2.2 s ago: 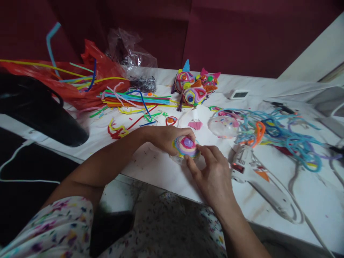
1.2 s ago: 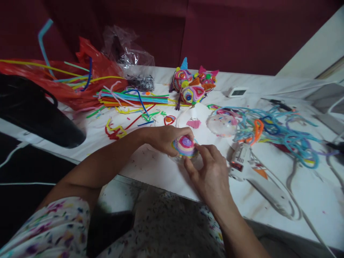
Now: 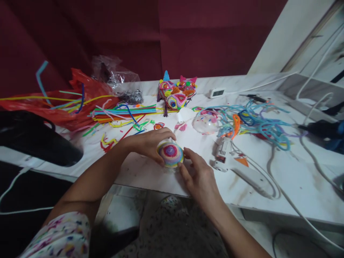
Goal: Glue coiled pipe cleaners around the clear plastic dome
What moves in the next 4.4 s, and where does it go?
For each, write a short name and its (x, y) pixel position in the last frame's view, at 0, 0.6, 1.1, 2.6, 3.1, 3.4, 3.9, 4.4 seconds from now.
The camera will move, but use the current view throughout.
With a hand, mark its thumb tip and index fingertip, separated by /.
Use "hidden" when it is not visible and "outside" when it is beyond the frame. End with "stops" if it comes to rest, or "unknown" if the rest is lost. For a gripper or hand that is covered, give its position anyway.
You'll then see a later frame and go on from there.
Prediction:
clear plastic dome with colorful coils: (170, 156) (167, 155) (168, 155) (166, 144) (177, 134) (176, 136) stops
white hot glue gun: (238, 164) (238, 164) (238, 164) (230, 160) (227, 174) (224, 187) (217, 177) (212, 175)
pale pink pipe cleaner: hidden hidden hidden (201, 146) (208, 111) (213, 114) (217, 119) (216, 121)
left hand: (163, 167)/(176, 143) (163, 167)/(174, 148) (173, 164)/(172, 147) (165, 154)/(173, 136) (181, 143)/(180, 123) (181, 146)/(180, 125) stops
right hand: (181, 162)/(178, 149) (177, 171)/(177, 149) (176, 173)/(176, 150) (235, 168)/(229, 163) unknown

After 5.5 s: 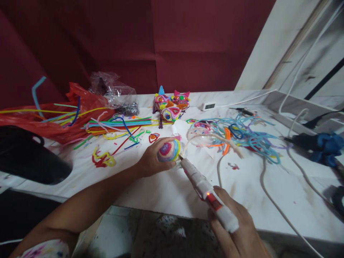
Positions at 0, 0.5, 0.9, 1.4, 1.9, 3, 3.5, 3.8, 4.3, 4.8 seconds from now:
clear plastic dome with colorful coils: (169, 151) (170, 152) (171, 155) (172, 157) (169, 147) (171, 158) (171, 159) (172, 158) (172, 159) (173, 162)
white hot glue gun: (207, 193) (210, 186) (213, 184) (216, 184) (225, 221) (220, 188) stops
pale pink pipe cleaner: (210, 135) (211, 138) (213, 142) (212, 142) (187, 122) hidden (220, 134) (219, 137) (215, 134) (211, 135)
left hand: (175, 163)/(174, 140) (176, 166)/(174, 141) (175, 170)/(175, 143) (174, 174)/(175, 143) (171, 160)/(168, 135) (173, 172)/(174, 143) (174, 174)/(175, 144) (173, 174)/(175, 145) (174, 174)/(176, 144) (174, 178)/(177, 148)
right hand: (208, 205)/(196, 197) (213, 196)/(211, 207) (215, 196)/(208, 201) (215, 196)/(210, 200) (234, 237)/(215, 211) (193, 153)/(185, 154) (192, 151)/(194, 158) (191, 156)/(194, 161) (190, 150)/(192, 157) (187, 153)/(188, 159)

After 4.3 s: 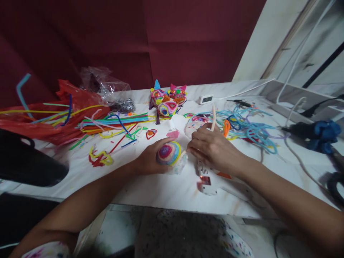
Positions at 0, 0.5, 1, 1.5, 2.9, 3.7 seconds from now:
clear plastic dome with colorful coils: (170, 155) (171, 157) (172, 161) (174, 165) (171, 166) (167, 165)
pale pink pipe cleaner: (212, 127) (208, 129) (206, 130) (198, 134) hidden hidden
left hand: (172, 170)/(173, 139) (172, 173)/(174, 144) (170, 177)/(177, 148) (170, 180)/(180, 153) (169, 183)/(178, 158) (167, 183)/(174, 157)
right hand: (188, 145)/(190, 152) (184, 148)/(186, 154) (185, 148)/(185, 155) (180, 152)/(185, 157) (183, 153)/(185, 158) (179, 154)/(181, 160)

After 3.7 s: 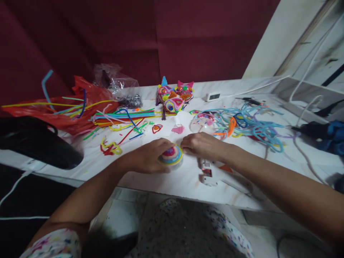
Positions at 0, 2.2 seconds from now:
clear plastic dome with colorful coils: (171, 156) (173, 139)
left hand: (170, 171)/(178, 148) (177, 148)/(176, 127)

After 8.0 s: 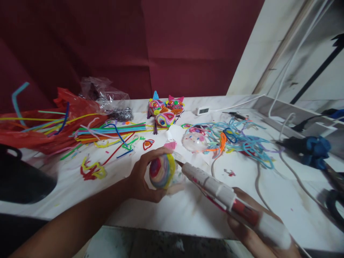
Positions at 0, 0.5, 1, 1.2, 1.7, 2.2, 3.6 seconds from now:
clear plastic dome with colorful coils: (164, 171) (164, 170) (164, 168) (165, 169) (166, 171) (167, 173) (170, 179)
white hot glue gun: (231, 203) (228, 204) (225, 206) (225, 206) (214, 193) stops
pale pink pipe cleaner: (176, 188) (179, 183) (181, 177) (186, 175) (193, 176) (189, 164) (180, 162)
left hand: (167, 189)/(164, 152) (169, 189)/(165, 152) (167, 187)/(163, 152) (168, 186)/(167, 151) (169, 189)/(171, 153) (169, 192)/(171, 154) (169, 198)/(177, 164)

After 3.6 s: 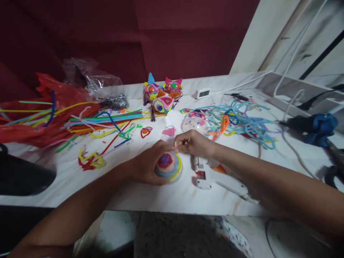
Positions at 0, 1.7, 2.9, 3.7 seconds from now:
clear plastic dome with colorful coils: (168, 166) hidden (157, 158) (155, 158)
right hand: (173, 149)/(178, 152) (163, 151)/(163, 149) (162, 150)/(160, 147) (160, 151)/(159, 149)

